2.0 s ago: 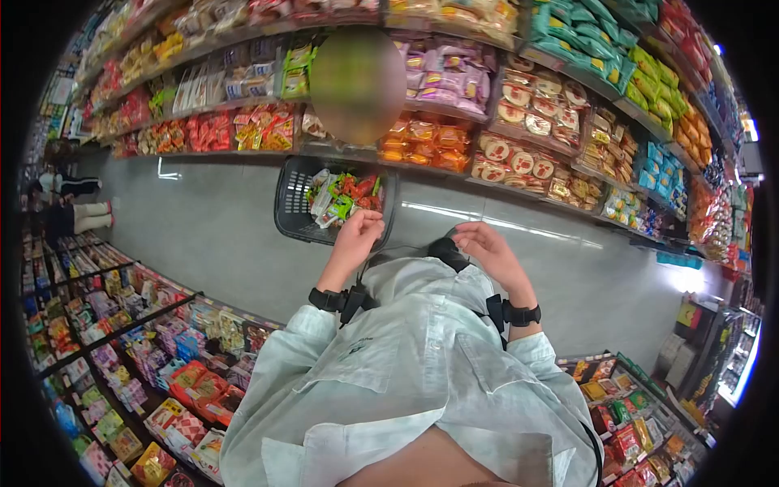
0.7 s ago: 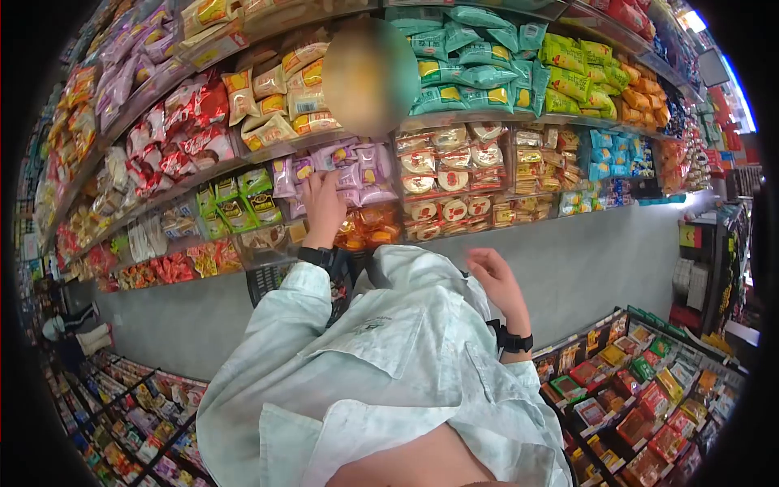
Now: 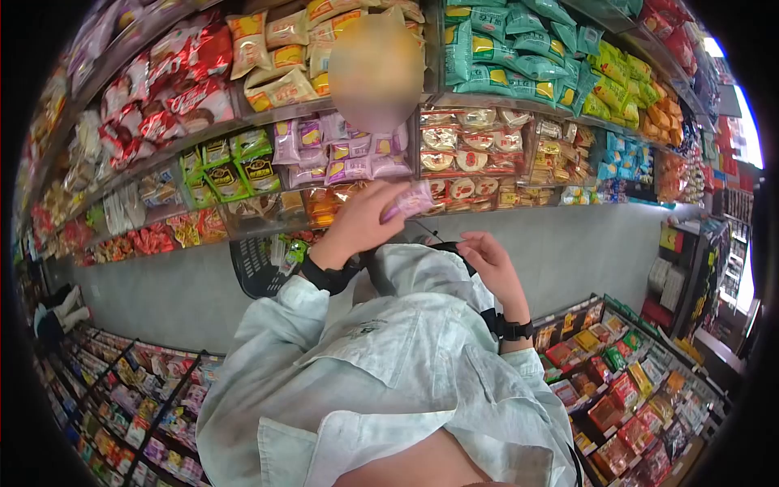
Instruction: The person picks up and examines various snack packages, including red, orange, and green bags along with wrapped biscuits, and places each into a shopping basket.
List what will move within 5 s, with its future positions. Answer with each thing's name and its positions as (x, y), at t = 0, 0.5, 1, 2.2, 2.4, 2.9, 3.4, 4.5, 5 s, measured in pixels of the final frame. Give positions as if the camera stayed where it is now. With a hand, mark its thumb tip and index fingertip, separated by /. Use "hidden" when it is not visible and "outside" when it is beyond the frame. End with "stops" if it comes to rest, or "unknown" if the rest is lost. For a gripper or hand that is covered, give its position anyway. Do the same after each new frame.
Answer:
purple snack packet: (409, 202) (482, 302) (476, 338) hidden hidden hidden hidden hidden hidden
orange snack packet: hidden hidden hidden hidden hidden hidden (329, 212) (397, 254) (429, 327)
left hand: (400, 219)/(405, 185) (479, 316)/(484, 285) (464, 352)/(470, 327) (325, 360)/(321, 349) (353, 349)/(349, 338) (407, 308)/(405, 297) (331, 206)/(333, 208) (376, 266)/(382, 263) (420, 341)/(410, 329)
right hand: (464, 251)/(463, 236) (491, 290)/(486, 273) (484, 309)/(481, 300) (378, 357)/(371, 358) (418, 338)/(414, 347) (473, 309)/(468, 316) (489, 267)/(485, 273) (465, 289)/(460, 269) (444, 334)/(438, 314)

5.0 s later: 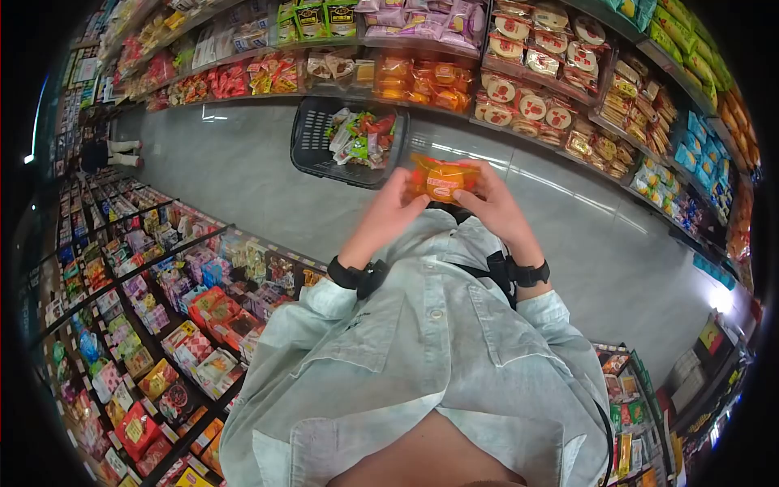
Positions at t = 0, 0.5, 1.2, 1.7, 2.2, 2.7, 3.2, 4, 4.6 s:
orange snack packet: (443, 180) (360, 170) hidden hidden hidden hidden hidden hidden hidden
round rice cracker packet with red print: hidden hidden hidden hidden (555, 64) (550, 47) (594, 41) (562, 200) (353, 277)
left hand: (427, 197)/(421, 179) (353, 209)/(349, 181) (299, 195)/(307, 185) (395, 191)/(400, 179) (506, 179)/(509, 171) (542, 28)/(539, 40) (574, 51)/(571, 58) (529, 204)/(528, 185) (367, 287)/(348, 264)
right hand: (455, 190)/(457, 166) (377, 172)/(387, 154) (333, 190)/(336, 178) (450, 189)/(450, 180) (543, 216)/(541, 207) (598, 163)/(596, 157) (631, 140)/(629, 131) (564, 203)/(569, 188) (392, 262)/(380, 243)

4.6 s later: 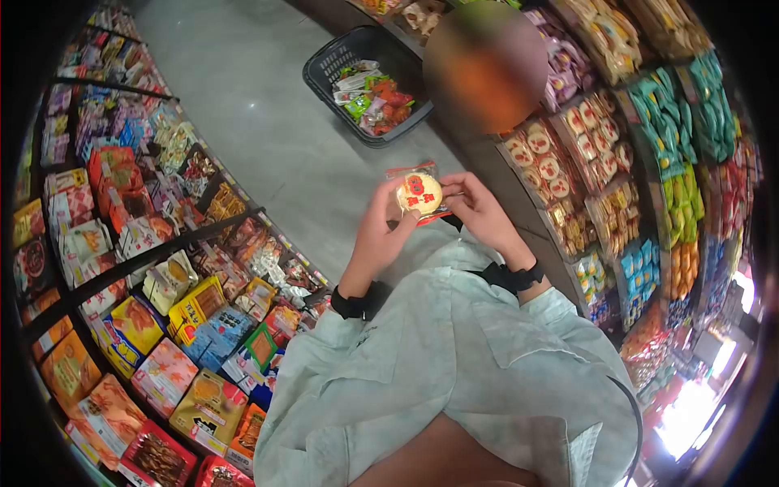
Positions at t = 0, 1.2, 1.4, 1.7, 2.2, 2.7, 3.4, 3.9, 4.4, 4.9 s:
round rice cracker packet with red print: (417, 194) (381, 118) (381, 118) (381, 118) (381, 118) (381, 118) (381, 118) (381, 118) (381, 118) hidden
green and black snack packet: (497, 9) (497, 9) (497, 9) (497, 9) (497, 9) (493, 17) (462, 31) (431, 149) (431, 189) (446, 244)
left hand: (416, 214)/(406, 179) (404, 44)/(404, 38) (366, 58)/(366, 49) (325, 99)/(327, 94) (348, 57)/(345, 50) (426, 55)/(422, 46) (422, 40)/(418, 21) (404, 109)/(409, 99) (445, 174)/(443, 166) (476, 270)/(473, 263)
right hand: (449, 204)/(443, 180) (425, 32)/(419, 27) (391, 38)/(387, 35) (394, 52)/(391, 49) (462, 22)/(463, 20) (504, 10)/(512, 2) outside (440, 77)/(442, 85) (487, 177)/(484, 164) (518, 282)/(524, 266)

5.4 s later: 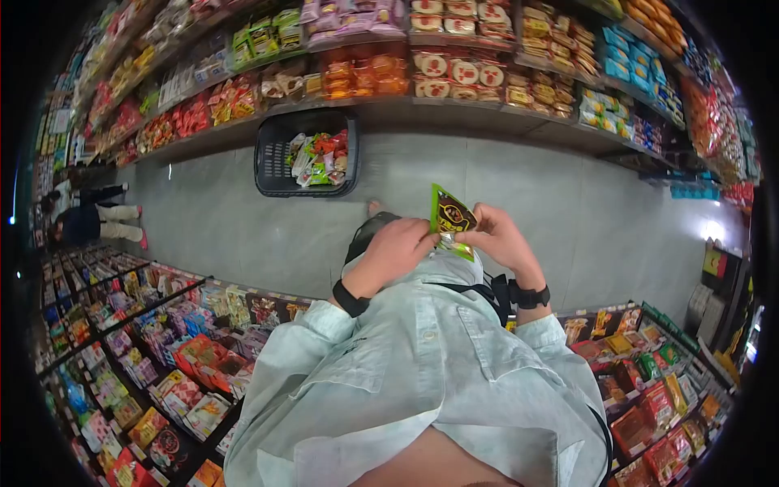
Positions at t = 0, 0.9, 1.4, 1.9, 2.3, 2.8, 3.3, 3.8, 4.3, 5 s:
green and black snack packet: (452, 220) (328, 167) stops
gold wrapped biscuit packet: hidden hidden hidden hidden hidden (534, 32) (534, 32) (534, 30) (579, 58) (528, 141)
left hand: (434, 237)/(427, 235) (253, 220)/(254, 212) (298, 209)/(303, 198) (461, 271)/(474, 258) (503, 260)/(522, 254) (537, 75)/(532, 41) (516, 54)/(514, 29) (546, 33)/(534, 19) (594, 60)/(586, 50) (538, 153)/(533, 124)
right hand: (456, 236)/(476, 234) (281, 188)/(283, 180) (343, 207)/(347, 199) (488, 236)/(488, 223) (540, 252)/(533, 241) (591, 176)/(594, 169) (607, 116)/(604, 114) (640, 104)/(636, 101) (624, 100)/(618, 97) (542, 161)/(532, 155)

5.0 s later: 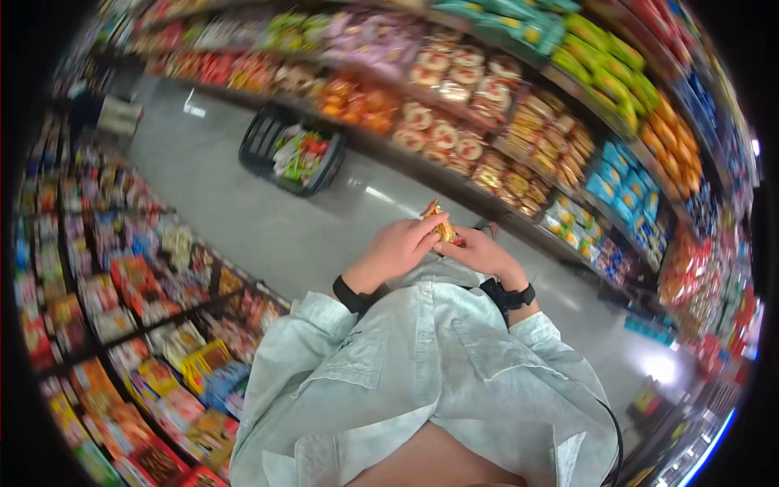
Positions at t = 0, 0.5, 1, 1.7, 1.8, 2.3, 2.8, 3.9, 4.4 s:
gold wrapped biscuit packet: (439, 224) (294, 260) (214, 220) hidden hidden hidden hidden hidden hidden
left hand: (434, 239)/(444, 211) (278, 270)/(278, 264) (201, 226)/(203, 227) (198, 185)/(202, 174) (200, 193)/(204, 187) (207, 202)/(205, 204) (261, 224)/(257, 222) (408, 169)/(405, 172) (356, 160)/(351, 163)
right hand: (436, 248)/(437, 238) (296, 258)/(287, 251) (209, 211)/(213, 201) (205, 167)/(216, 158) (207, 189)/(218, 181) (229, 244)/(242, 241) (319, 347)/(316, 350) (443, 296)/(442, 295) (542, 205)/(541, 202)

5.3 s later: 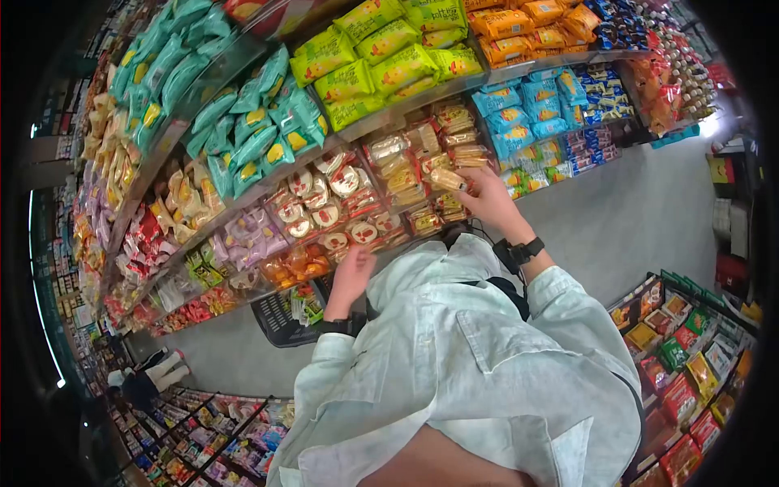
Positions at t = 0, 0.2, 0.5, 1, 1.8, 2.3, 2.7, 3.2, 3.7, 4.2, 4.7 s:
gold wrapped biscuit packet: (447, 179) (442, 233) (433, 319) (458, 389) (386, 438) (336, 444) (289, 423) (249, 372) hidden hidden hidden
left hand: (373, 259)/(367, 251) (409, 276)/(395, 241) (418, 343)/(411, 319) (455, 414)/(445, 400) (378, 462)/(374, 458) (330, 462)/(334, 461) (286, 438)/(293, 439) (253, 400)/(249, 390) (246, 396)/(245, 391) (267, 386)/(268, 379) (291, 399)/(291, 391)
right hand: (459, 195)/(459, 173) (450, 256)/(448, 232) (436, 339)/(427, 324) (463, 405)/(462, 394) (382, 449)/(382, 446) (326, 455)/(329, 453) (269, 432)/(272, 426) (245, 388)/(243, 379) (250, 401)/(250, 394) (269, 422)/(272, 416) (309, 438)/(312, 430)

